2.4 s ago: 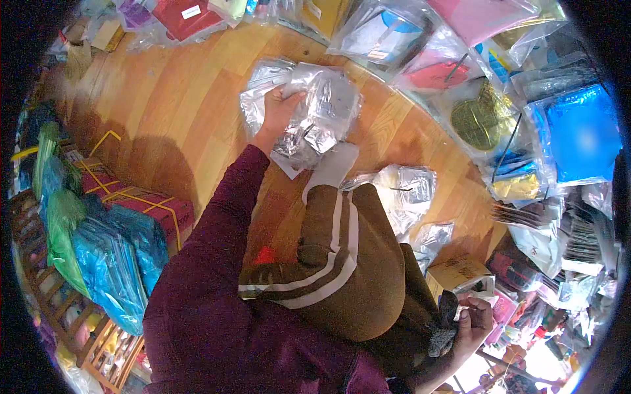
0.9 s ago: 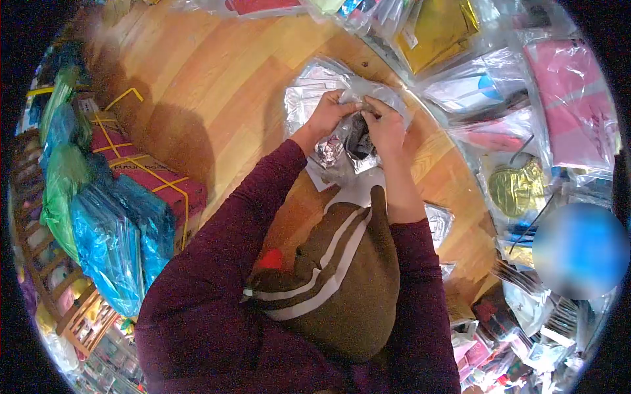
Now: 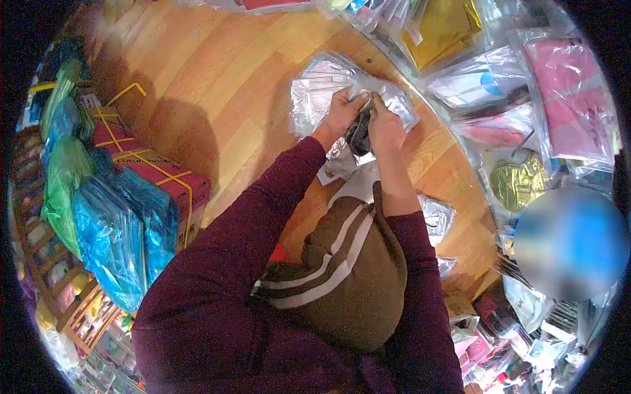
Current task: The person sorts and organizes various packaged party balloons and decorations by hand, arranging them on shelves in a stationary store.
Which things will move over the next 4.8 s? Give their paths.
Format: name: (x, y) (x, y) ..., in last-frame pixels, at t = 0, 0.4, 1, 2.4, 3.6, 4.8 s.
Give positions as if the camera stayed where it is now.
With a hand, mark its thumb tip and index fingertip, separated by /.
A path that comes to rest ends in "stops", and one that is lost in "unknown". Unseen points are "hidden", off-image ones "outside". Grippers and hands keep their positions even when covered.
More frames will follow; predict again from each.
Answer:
bunch of clear plastic balloon packets: (345, 106) (348, 108) (364, 128) (360, 138) (321, 232) outside
dark grey cloth: (360, 134) (358, 157) (433, 249) (461, 378) (464, 377) hidden
left hand: (367, 96)/(371, 93) (368, 115)/(362, 104) (353, 144)/(350, 127) (369, 94)/(365, 114) (291, 227)/(296, 230) outside
right hand: (376, 113)/(375, 99) (372, 139)/(375, 124) (457, 241)/(454, 235) (484, 385)/(480, 384) (492, 381)/(490, 381) outside/(523, 392)

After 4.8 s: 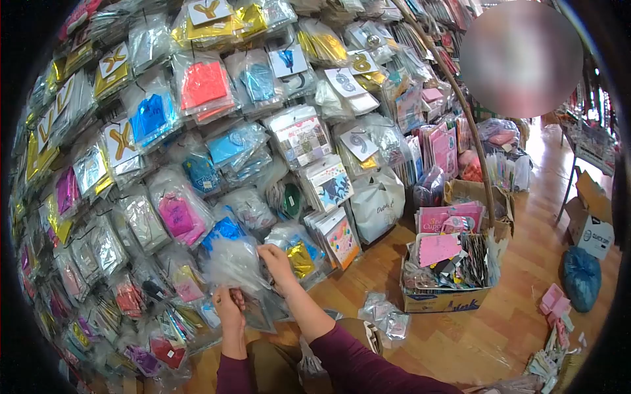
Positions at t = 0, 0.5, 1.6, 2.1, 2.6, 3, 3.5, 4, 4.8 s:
bunch of clear plastic balloon packets: (240, 276) (248, 279) (257, 295) (265, 298) (278, 300) (279, 304) (275, 305) stops
left hand: (221, 284)/(234, 291) (220, 284)/(233, 289) (247, 294)/(257, 301) (256, 296)/(267, 306) (257, 296)/(268, 306) (255, 299)/(267, 309) (246, 298)/(258, 308) stops
right hand: (259, 249)/(258, 252) (282, 238)/(286, 241) (252, 271)/(257, 262) (263, 280)/(266, 274) (294, 250)/(294, 245) (280, 268)/(280, 264) (276, 270)/(283, 273) (269, 274)/(285, 278) (270, 279)/(282, 283)

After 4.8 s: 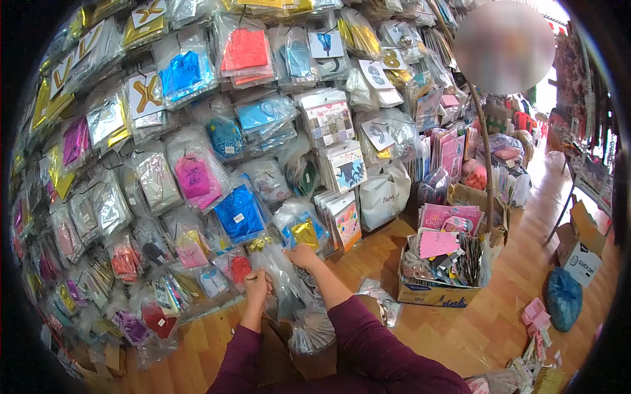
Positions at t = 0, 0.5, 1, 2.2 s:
bunch of clear plastic balloon packets: (283, 278) (276, 269) stops
left hand: (261, 268)/(269, 281) (248, 266)/(257, 272) (247, 265)/(258, 268) (257, 266)/(263, 269)
right hand: (282, 250)/(292, 256) (280, 240)/(282, 245) (284, 249)/(280, 240) (280, 241)/(285, 242)

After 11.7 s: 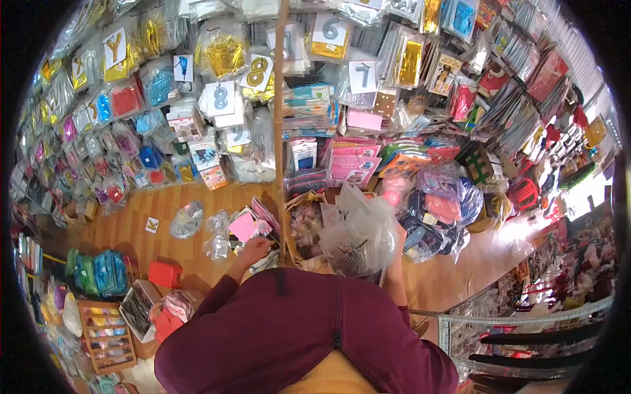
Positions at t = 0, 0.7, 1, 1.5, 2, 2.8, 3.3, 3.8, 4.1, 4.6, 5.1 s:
bunch of clear plastic balloon packets: (359, 233) (377, 240) (379, 245) (383, 242) (374, 238) (373, 245) (375, 247) (379, 246) (377, 242) stops
dark grey cloth: hidden hidden hidden hidden hidden hidden hidden (410, 249) (405, 261) (403, 261) (397, 266)
left hand: (268, 245)/(267, 248) (376, 251)/(374, 265) (371, 255)/(369, 270) (376, 253)/(374, 265) (371, 249)/(366, 261) (368, 263)/(366, 274) (369, 263)/(367, 274) (372, 260)/(376, 265) (374, 259)/(378, 265) (376, 259)/(378, 268) (370, 258)/(374, 266)
right hand: (385, 224)/(381, 218) (390, 230)/(389, 233) (395, 229)/(394, 234) (399, 231)/(398, 224) (392, 227)/(394, 223) (389, 230)/(390, 228) (390, 232)/(391, 232) (411, 229)/(410, 226) (399, 239)/(401, 232) (395, 237)/(394, 230) (384, 247)/(385, 235)

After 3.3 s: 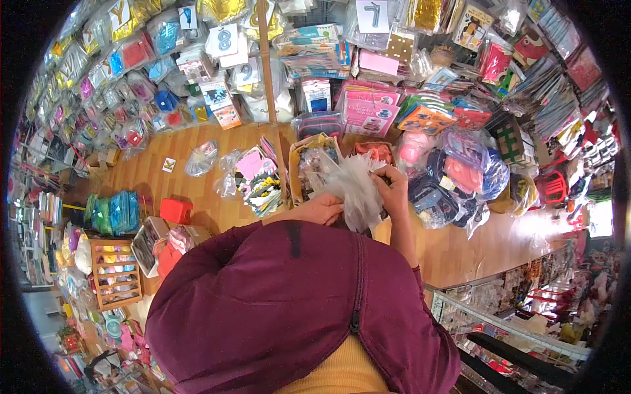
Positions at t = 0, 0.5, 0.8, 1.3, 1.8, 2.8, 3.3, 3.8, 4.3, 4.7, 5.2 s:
bunch of clear plastic balloon packets: (354, 190) (355, 189) (358, 185) (357, 186) (353, 186) (331, 156) (317, 152) (306, 147) (323, 118) (354, 97) (382, 64)
dark grey cloth: hidden (399, 203) (392, 216) (389, 216) (380, 220) (365, 194) (358, 180) (343, 174) hidden hidden hidden
left hand: (344, 208)/(339, 220) (344, 204)/(349, 211) (347, 203)/(351, 211) (347, 203)/(350, 215) (342, 201)/(346, 212) (322, 171)/(328, 179) (306, 170)/(312, 177) (296, 163)/(304, 170) (319, 132)/(326, 138) (353, 108)/(354, 120) (375, 71)/(375, 83)
right hand: (374, 177)/(376, 177) (403, 179)/(403, 176) (389, 188)/(392, 180) (384, 185)/(384, 177) (368, 193)/(370, 180) (355, 169)/(359, 158) (357, 150)/(357, 144) (329, 150)/(331, 139) (340, 123)/(339, 114) (373, 102)/(372, 99) (390, 66)/(392, 64)

